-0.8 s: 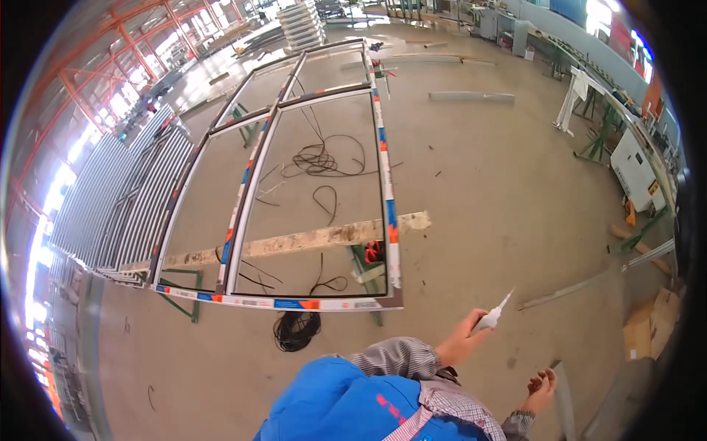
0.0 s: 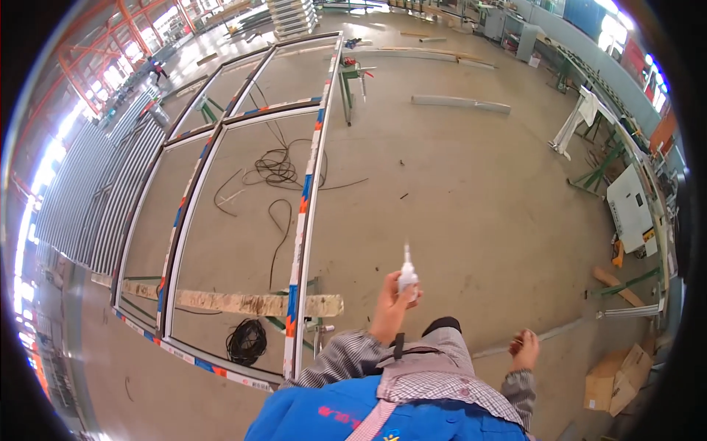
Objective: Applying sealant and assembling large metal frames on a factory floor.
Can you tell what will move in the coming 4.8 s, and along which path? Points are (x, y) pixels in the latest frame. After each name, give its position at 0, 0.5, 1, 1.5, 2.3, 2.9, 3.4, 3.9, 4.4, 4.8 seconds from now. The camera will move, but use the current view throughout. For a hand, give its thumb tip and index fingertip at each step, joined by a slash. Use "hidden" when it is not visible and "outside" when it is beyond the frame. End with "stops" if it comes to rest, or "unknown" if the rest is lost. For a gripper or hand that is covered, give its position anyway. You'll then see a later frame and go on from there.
white glue bottle with long nozzle: (408, 279) (368, 170) (311, 127) (304, 124) (308, 121) (308, 119) (272, 129) (227, 140) stops
left hand: (413, 287)/(412, 275) (373, 175)/(369, 174) (313, 129)/(311, 130) (304, 123)/(302, 126) (310, 120)/(305, 123) (311, 118)/(306, 120) (273, 127)/(273, 130) (229, 138)/(227, 143) stops
right hand: (528, 331)/(523, 331) (493, 181)/(489, 185) (431, 124)/(428, 127) (382, 106)/(381, 110) (374, 104)/(374, 108) (374, 105)/(374, 108) (367, 102)/(367, 106) (351, 105)/(352, 108) stops

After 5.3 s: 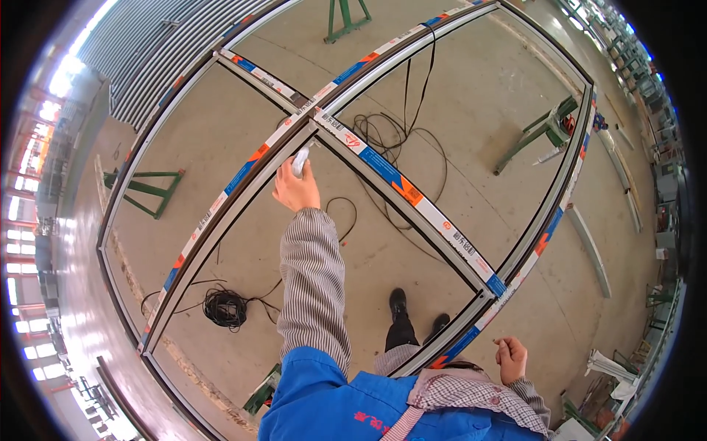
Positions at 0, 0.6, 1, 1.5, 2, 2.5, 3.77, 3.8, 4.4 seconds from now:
white glue bottle with long nozzle: (300, 160) (288, 181) (289, 358) outside outside hidden hidden hidden hidden
left hand: (306, 163)/(294, 160) (288, 189)/(283, 188) (291, 373)/(293, 358) outside outside outside outside outside outside
right hand: (502, 342)/(497, 346) (507, 336)/(502, 338) (494, 342)/(491, 345) outside/(381, 440) outside (303, 373)/(307, 370) outside outside outside

